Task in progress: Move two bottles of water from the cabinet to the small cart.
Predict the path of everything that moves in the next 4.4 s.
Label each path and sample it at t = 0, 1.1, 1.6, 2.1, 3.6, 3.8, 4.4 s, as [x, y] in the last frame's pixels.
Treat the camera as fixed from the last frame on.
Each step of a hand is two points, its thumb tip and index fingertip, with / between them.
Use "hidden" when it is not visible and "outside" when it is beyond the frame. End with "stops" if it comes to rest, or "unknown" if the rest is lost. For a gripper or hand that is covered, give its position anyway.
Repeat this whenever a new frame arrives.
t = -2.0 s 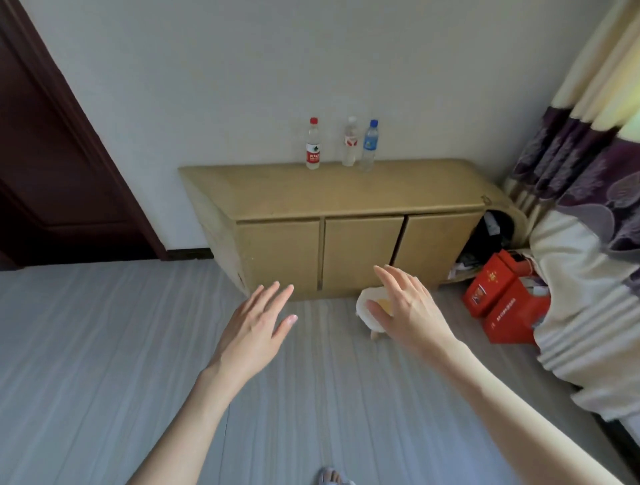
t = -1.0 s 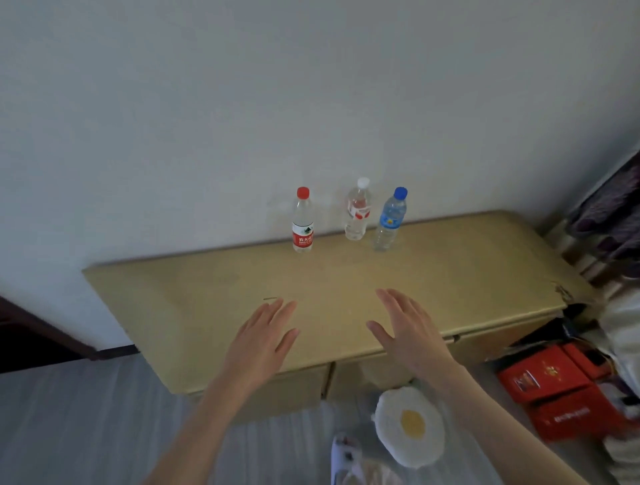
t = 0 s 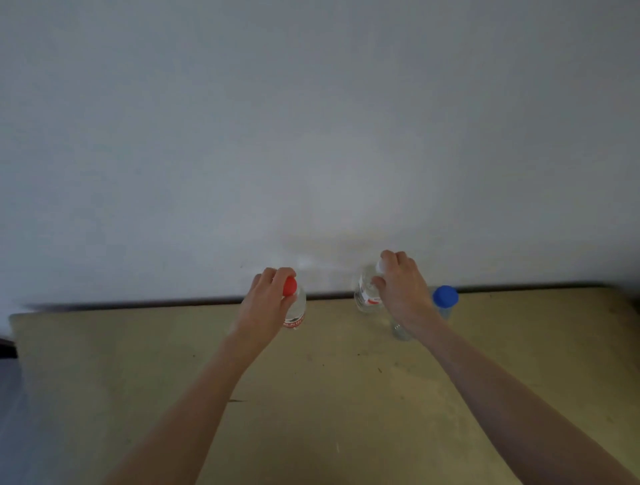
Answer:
red-capped water bottle: [293, 304] outside hidden hidden hidden hidden hidden
white-capped water bottle: [370, 288] outside hidden hidden hidden hidden hidden
left hand: [291, 295]/[292, 276] outside unknown
right hand: [377, 275]/[384, 259] outside unknown

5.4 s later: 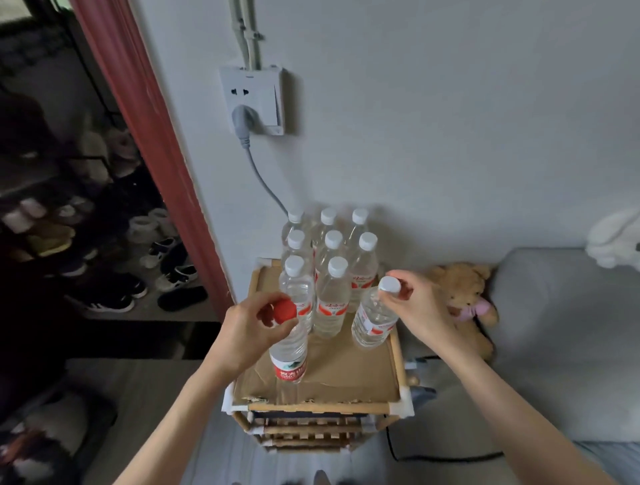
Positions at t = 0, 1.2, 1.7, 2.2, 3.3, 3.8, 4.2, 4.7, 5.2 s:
red-capped water bottle: [288, 343] [297, 322] [295, 322] [300, 320] [295, 324] stops
white-capped water bottle: [376, 314] [371, 306] [366, 299] stops
left hand: [296, 322]/[293, 298] [298, 306]/[296, 284] [305, 324]/[294, 280] [305, 324]/[285, 282] [308, 354]/[281, 342] [314, 349]/[296, 320] [311, 347]/[289, 326] [312, 346]/[291, 325] [311, 359]/[285, 324]
right hand: [380, 295]/[383, 277] [367, 289]/[381, 271] [362, 299]/[373, 273] [360, 312]/[379, 279] [356, 321]/[371, 300] [354, 318]/[370, 298] [354, 319]/[371, 297] [353, 319]/[371, 298] [347, 322]/[364, 302]

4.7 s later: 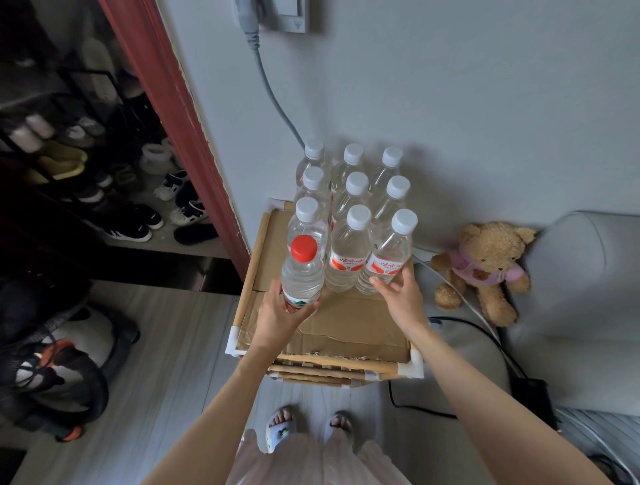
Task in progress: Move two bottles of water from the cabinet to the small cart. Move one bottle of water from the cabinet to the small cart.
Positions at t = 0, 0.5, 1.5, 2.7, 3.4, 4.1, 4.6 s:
white-capped water bottle: [388, 253] [388, 253] [398, 276] hidden hidden hidden hidden
left hand: [322, 302]/[300, 278] [320, 315]/[294, 275] [192, 478]/[144, 444] unknown
right hand: [370, 277]/[393, 255] [363, 279]/[384, 258] [288, 402]/[273, 355] unknown

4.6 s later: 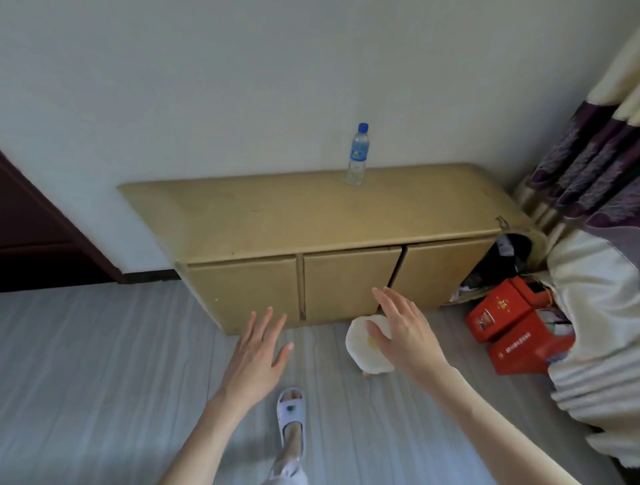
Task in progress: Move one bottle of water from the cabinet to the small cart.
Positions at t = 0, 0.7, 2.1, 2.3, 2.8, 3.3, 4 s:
blue-capped water bottle: [358, 154] [358, 154] [402, 194] [439, 242] outside hidden hidden
left hand: [290, 340]/[282, 307] [308, 212]/[306, 197] [333, 209]/[338, 203] [370, 221]/[378, 216] [483, 473]/[526, 484] unknown
right hand: [367, 319]/[376, 286] [353, 183]/[364, 179] [390, 194]/[411, 196] [426, 237]/[447, 247] outside unknown

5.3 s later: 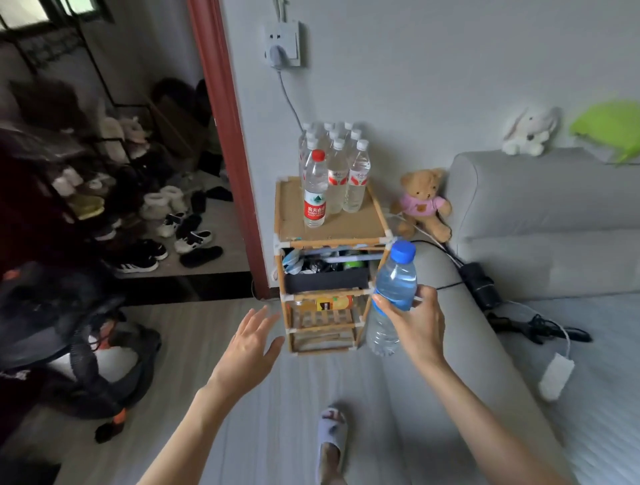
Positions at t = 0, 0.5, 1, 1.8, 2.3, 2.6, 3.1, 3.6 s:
blue-capped water bottle: [392, 297] [364, 184] [342, 182] [340, 190] [340, 194] stops
left hand: [279, 336]/[277, 308] [302, 237]/[296, 241] [306, 226]/[300, 233] [306, 225]/[299, 224] [308, 219]/[300, 224] [309, 222]/[300, 223] stops
right hand: [374, 295]/[405, 290] [350, 183]/[371, 183] [329, 183]/[351, 181] [329, 202]/[345, 199] [330, 208]/[342, 205] [332, 210]/[345, 202] [335, 213]/[339, 207] [333, 214]/[338, 206]

